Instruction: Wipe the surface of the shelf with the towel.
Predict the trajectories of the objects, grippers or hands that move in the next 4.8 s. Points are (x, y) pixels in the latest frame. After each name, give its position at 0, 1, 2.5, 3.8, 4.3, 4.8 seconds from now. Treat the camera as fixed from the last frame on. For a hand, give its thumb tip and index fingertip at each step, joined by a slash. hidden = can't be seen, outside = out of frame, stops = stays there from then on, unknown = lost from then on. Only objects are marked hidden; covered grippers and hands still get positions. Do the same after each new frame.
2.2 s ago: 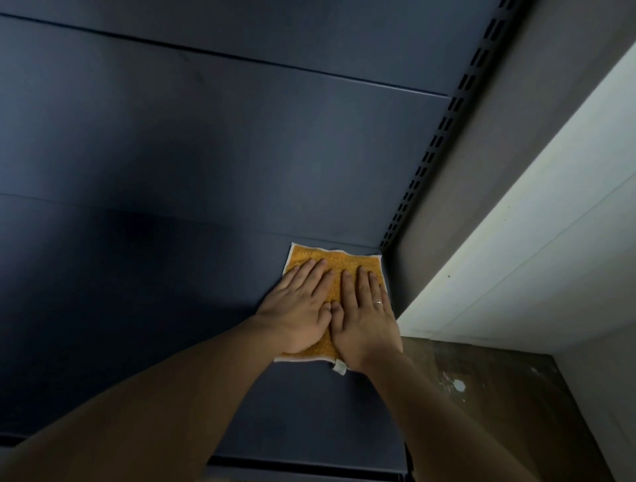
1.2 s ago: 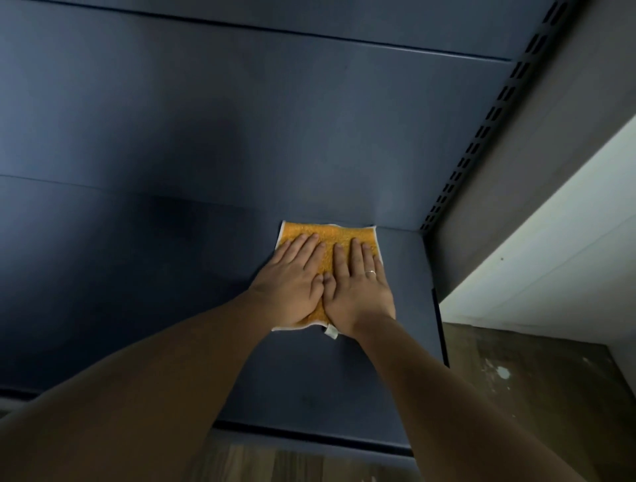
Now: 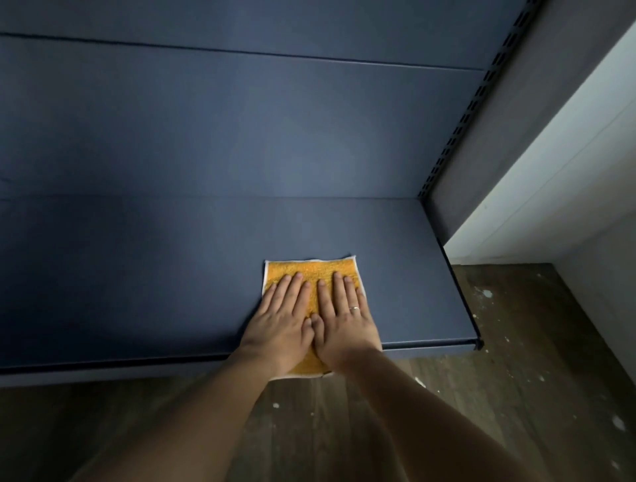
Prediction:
orange towel with white trim: (313, 314) (309, 236) (271, 308) (238, 241) (231, 226) (190, 264)
left hand: (312, 315)/(307, 275) (308, 233)/(305, 206) (268, 307)/(269, 272) (229, 237)/(235, 210) (221, 219)/(226, 195) (181, 263)/(184, 235)
right hand: (315, 312)/(326, 276) (311, 231)/(319, 208) (271, 306)/(287, 271) (238, 236)/(252, 211) (226, 219)/(243, 197) (187, 261)/(202, 233)

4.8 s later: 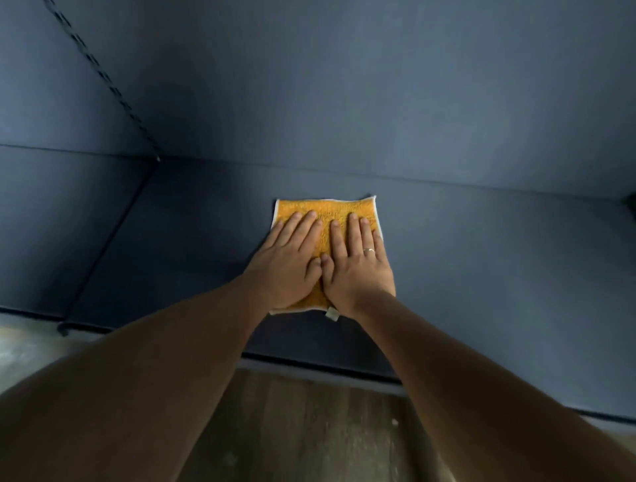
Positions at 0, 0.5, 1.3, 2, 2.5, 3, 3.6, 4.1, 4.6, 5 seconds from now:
orange towel with white trim: (324, 254) (304, 301) (297, 306) (262, 263) (287, 209) (247, 200) (215, 267) (177, 284) (160, 280) (163, 282)
left hand: (318, 254)/(317, 219) (298, 303)/(306, 258) (296, 305)/(303, 259) (256, 262)/(270, 220) (281, 203)/(287, 170) (237, 195)/(246, 164) (205, 268)/(222, 227) (172, 284)/(186, 243) (160, 278)/(171, 235) (142, 282)/(163, 239)
right hand: (324, 252)/(339, 219) (304, 300)/(329, 262) (297, 305)/(324, 267) (260, 259)/(289, 224) (286, 201)/(305, 173) (242, 192)/(264, 166) (208, 265)/(242, 230) (170, 281)/(205, 247) (146, 277)/(187, 242) (163, 280)/(199, 255)

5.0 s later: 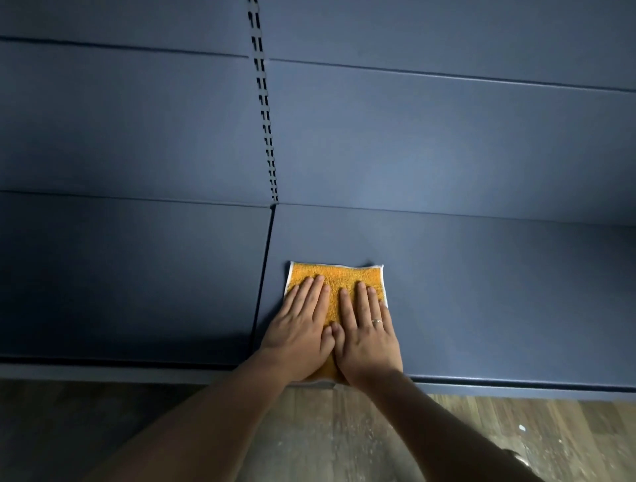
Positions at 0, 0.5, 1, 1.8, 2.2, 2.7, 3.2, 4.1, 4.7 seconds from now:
orange towel with white trim: (334, 322) (325, 284) (328, 239) (268, 249) (260, 309) (262, 312) (231, 315) (204, 292) (218, 237)
left hand: (331, 324)/(326, 282) (321, 283)/(321, 247) (321, 237)/(324, 208) (259, 248)/(259, 219) (255, 307)/(254, 269) (259, 308)/(256, 271) (223, 314)/(233, 274) (195, 289)/(202, 251) (215, 233)/(218, 203)
right hand: (334, 320)/(347, 294) (327, 283)/(340, 251) (326, 235)/(339, 211) (267, 247)/(280, 221) (258, 310)/(276, 275) (256, 308)/(276, 277) (228, 311)/(254, 278) (206, 288)/(231, 265) (214, 231)/(236, 208)

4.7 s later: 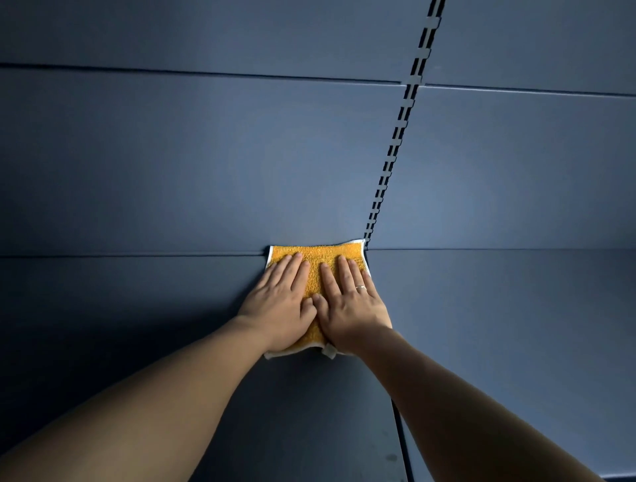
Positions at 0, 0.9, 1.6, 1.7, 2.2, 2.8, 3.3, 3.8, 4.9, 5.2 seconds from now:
orange towel with white trim: (314, 297) (272, 344) (235, 431) (206, 435) (208, 386) (230, 302) (220, 297) (165, 319) (136, 433) (105, 439)
left hand: (312, 293)/(305, 255) (264, 349)/(260, 298) (223, 440)/(226, 370) (194, 442)/(199, 376) (196, 390)/(205, 327) (221, 299)/(221, 259) (210, 294)/(211, 255) (146, 324)/(158, 277) (129, 436)/(144, 369) (87, 451)/(114, 370)
right hand: (318, 292)/(326, 259) (272, 343)/(287, 298) (227, 437)/(260, 375) (194, 446)/(231, 384) (200, 392)/(232, 334) (226, 300)/(245, 264) (213, 295)/(234, 261) (152, 324)/(183, 281) (116, 449)/(168, 373) (88, 452)/(146, 377)

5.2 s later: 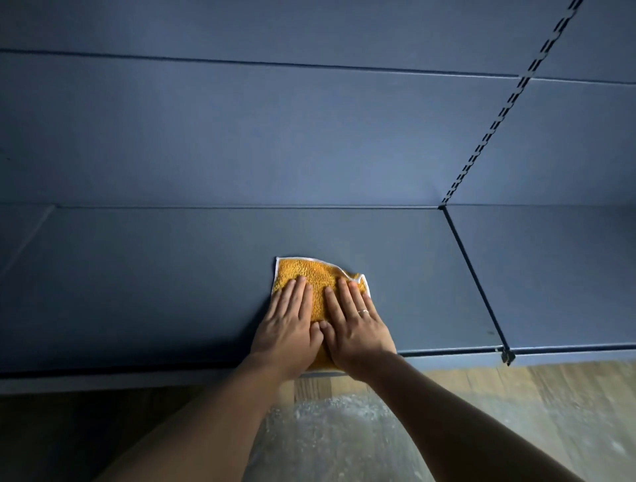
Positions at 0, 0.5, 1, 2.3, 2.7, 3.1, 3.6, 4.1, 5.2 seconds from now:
orange towel with white trim: (319, 315) (281, 310) (289, 260) (257, 279) (250, 309) (219, 311) (230, 259) (238, 239) (174, 309)
left hand: (317, 318)/(307, 278) (282, 306)/(272, 269) (285, 260)/(282, 229) (252, 283)/(250, 248) (244, 313)/(244, 272) (211, 313)/(211, 271) (224, 256)/(225, 221) (231, 234)/(228, 203) (169, 315)/(173, 272)
right hand: (320, 318)/(329, 283) (280, 310)/(298, 277) (286, 256)/(299, 229) (259, 279)/(273, 249) (250, 310)/(268, 276) (223, 314)/(243, 286) (228, 254)/(246, 226) (236, 232)/(249, 208) (160, 314)/(193, 282)

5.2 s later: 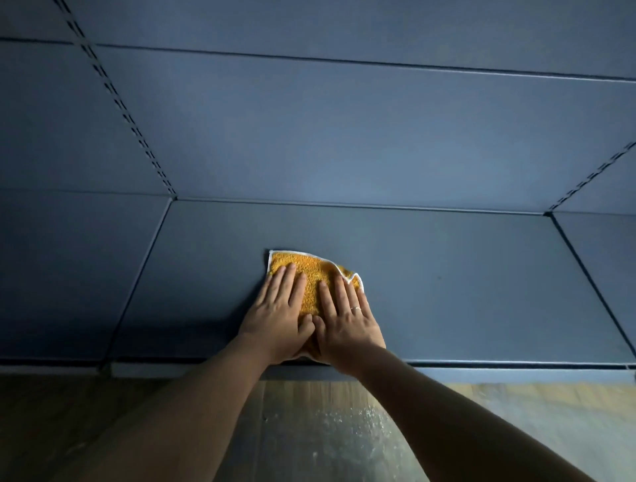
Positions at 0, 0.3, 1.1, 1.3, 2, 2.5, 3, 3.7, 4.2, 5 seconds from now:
orange towel with white trim: (312, 307) (315, 304) (261, 315) (262, 304) (272, 233) (237, 234) (235, 289) (194, 308) (215, 249) (164, 234)
left hand: (309, 313)/(301, 270) (311, 307)/(302, 268) (251, 326)/(249, 292) (255, 309)/(253, 272) (267, 232)/(264, 201) (231, 232)/(228, 202) (227, 295)/(227, 256) (181, 310)/(186, 270) (207, 245)/(207, 213) (151, 229)/(152, 201)
right hand: (314, 313)/(323, 281) (316, 312)/(325, 279) (261, 324)/(283, 300) (263, 304)/(285, 281) (266, 226)/(287, 202) (232, 228)/(252, 206) (235, 294)/(259, 265) (195, 312)/(221, 287) (205, 244)/(233, 217) (156, 227)/(177, 203)

